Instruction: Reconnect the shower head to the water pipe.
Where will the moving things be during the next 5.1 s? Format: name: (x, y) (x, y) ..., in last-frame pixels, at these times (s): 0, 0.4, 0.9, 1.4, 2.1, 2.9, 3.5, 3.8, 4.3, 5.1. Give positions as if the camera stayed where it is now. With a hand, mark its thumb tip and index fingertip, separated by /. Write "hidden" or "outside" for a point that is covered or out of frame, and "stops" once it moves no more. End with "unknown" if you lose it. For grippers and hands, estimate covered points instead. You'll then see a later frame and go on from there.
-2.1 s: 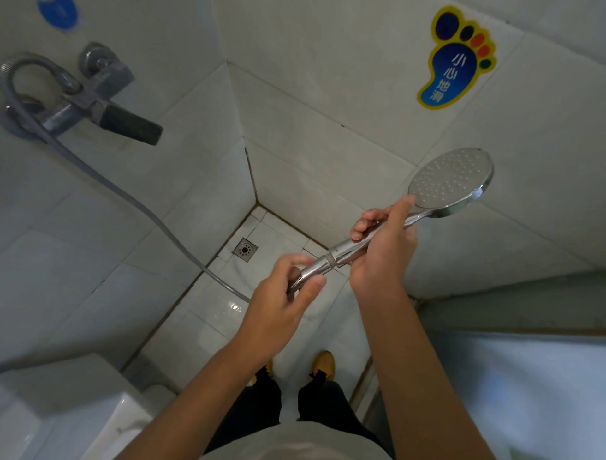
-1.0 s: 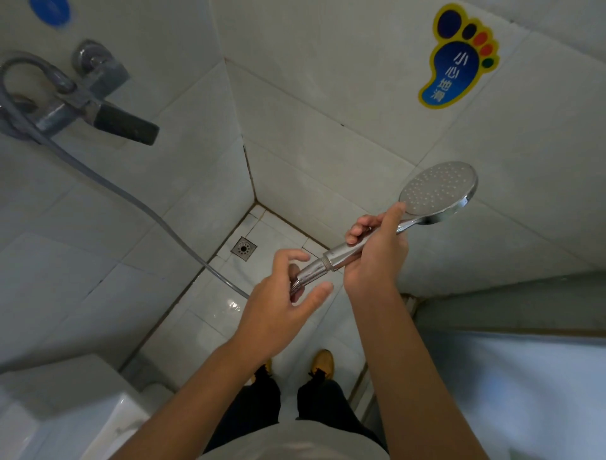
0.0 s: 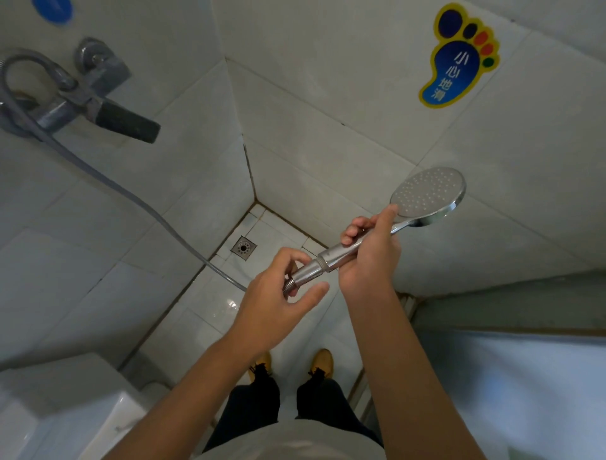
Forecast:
chrome handheld shower head: (402, 224) (396, 224) (399, 224) (396, 228) (397, 233) (402, 238) (400, 237) (392, 236) (397, 231) (399, 232)
gray flexible shower hose: (194, 252) (193, 257) (194, 252) (194, 257) (195, 255) (196, 256) (195, 260) (197, 254) (193, 269) (196, 257)
left hand: (322, 283)/(312, 271) (321, 284)/(308, 265) (323, 285)/(308, 271) (318, 275)/(311, 278) (320, 279)/(312, 288) (318, 282)/(313, 270) (317, 271)/(320, 277) (318, 281)/(322, 317) (325, 272)/(333, 301) (330, 290)/(328, 297)
right hand: (388, 204)/(368, 220) (381, 206)/(363, 223) (381, 205)/(365, 223) (380, 209)/(364, 227) (381, 214)/(363, 232) (382, 217)/(363, 229) (382, 217)/(364, 231) (377, 218)/(362, 239) (378, 214)/(368, 235) (378, 214)/(367, 234)

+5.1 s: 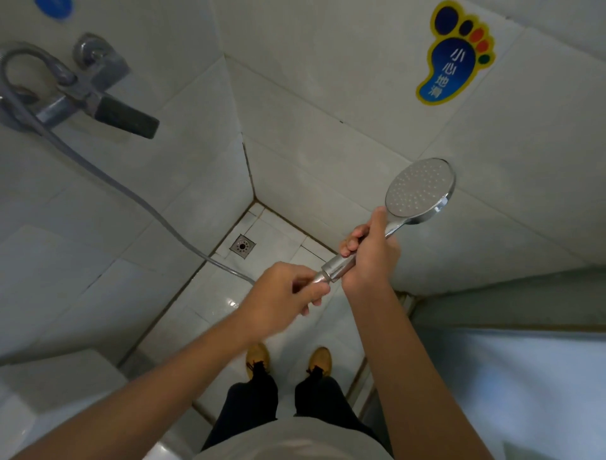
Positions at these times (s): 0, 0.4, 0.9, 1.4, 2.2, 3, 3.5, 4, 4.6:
chrome handheld shower head: (396, 226) (388, 223) (394, 218) (391, 221) (393, 218) (384, 220) (388, 237) (394, 234) (395, 237)
gray flexible shower hose: (194, 249) (192, 258) (195, 254) (196, 257) (196, 248) (191, 262) (190, 254) (192, 263) (192, 259)
left hand: (327, 283)/(325, 290) (320, 271)/(337, 308) (322, 272)/(336, 292) (319, 311)/(310, 306) (324, 267)/(339, 294) (325, 275)/(333, 305) (324, 275)/(330, 304) (335, 282)/(328, 285) (324, 288)/(318, 289)
right hand: (375, 208)/(364, 228) (370, 207)/(362, 229) (374, 202)/(366, 227) (371, 207)/(361, 223) (374, 203)/(365, 229) (368, 204)/(360, 228) (371, 220)/(364, 239) stops

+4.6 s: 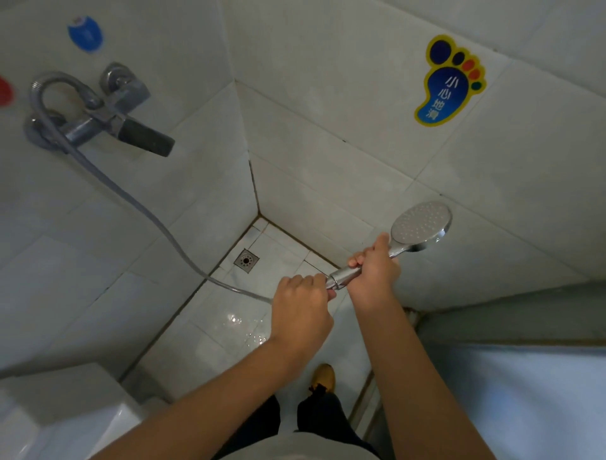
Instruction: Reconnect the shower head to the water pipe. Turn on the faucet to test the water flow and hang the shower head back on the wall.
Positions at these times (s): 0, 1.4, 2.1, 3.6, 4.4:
chrome handheld shower head: (397, 249) (347, 195) (339, 148) (345, 159) (344, 161)
gray flexible shower hose: (199, 271) (144, 240) stops
left hand: (329, 299)/(323, 300) (232, 237)/(237, 239) (159, 151)/(160, 152) (163, 166)/(171, 170) (184, 251)/(194, 250)
right hand: (376, 232)/(371, 249) (313, 201)/(322, 216) (306, 161)/(311, 167) (318, 175)/(319, 181) (322, 173)/(323, 183)

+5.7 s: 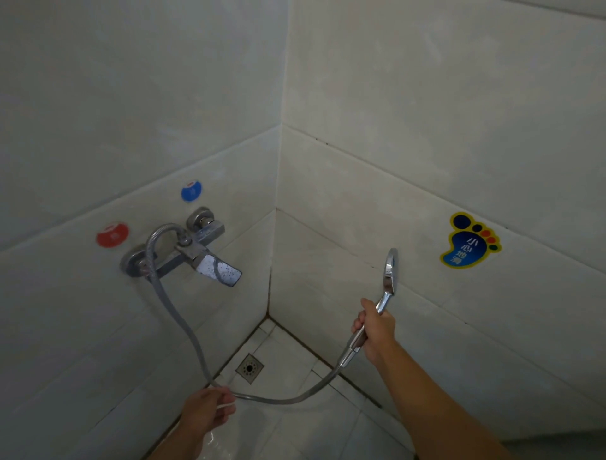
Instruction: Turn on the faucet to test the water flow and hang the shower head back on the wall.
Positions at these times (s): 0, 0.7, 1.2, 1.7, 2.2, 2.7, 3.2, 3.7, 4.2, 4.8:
chrome handheld shower head: (385, 298) (385, 298) (388, 296) (392, 294) (389, 288) (380, 287) (367, 285) (358, 270) (329, 223) (290, 50)
left hand: (224, 397)/(230, 396) (235, 332)/(235, 335) (233, 278)/(231, 275) (226, 279)/(231, 286) (215, 282)/(216, 295) (214, 314)/(217, 330) (216, 438)/(213, 451) (255, 382)/(268, 385) (288, 290)/(299, 290) (291, 94)/(274, 91)
right hand: (359, 303)/(367, 311) (358, 301)/(365, 310) (361, 301)/(369, 309) (365, 298)/(373, 307) (362, 294)/(372, 304) (357, 296)/(365, 306) (358, 297)/(360, 307) (347, 282)/(359, 288) (324, 231)/(323, 235) (285, 64)/(281, 55)

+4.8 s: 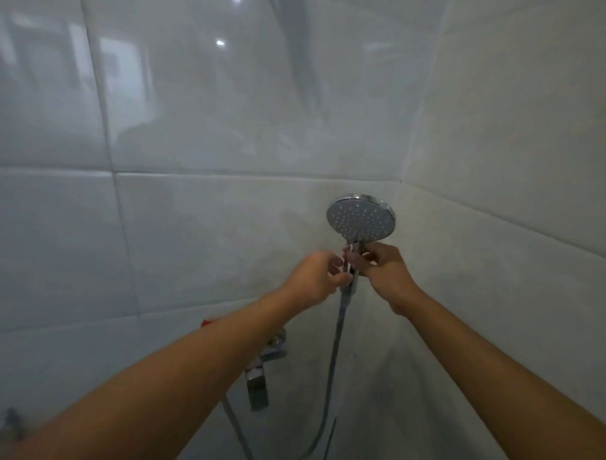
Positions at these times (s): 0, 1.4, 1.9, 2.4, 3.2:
chrome handheld shower head: (355, 247) outside outside outside outside
left hand: (348, 275)/(339, 268) outside outside outside outside
right hand: (349, 254)/(345, 250) outside outside outside outside

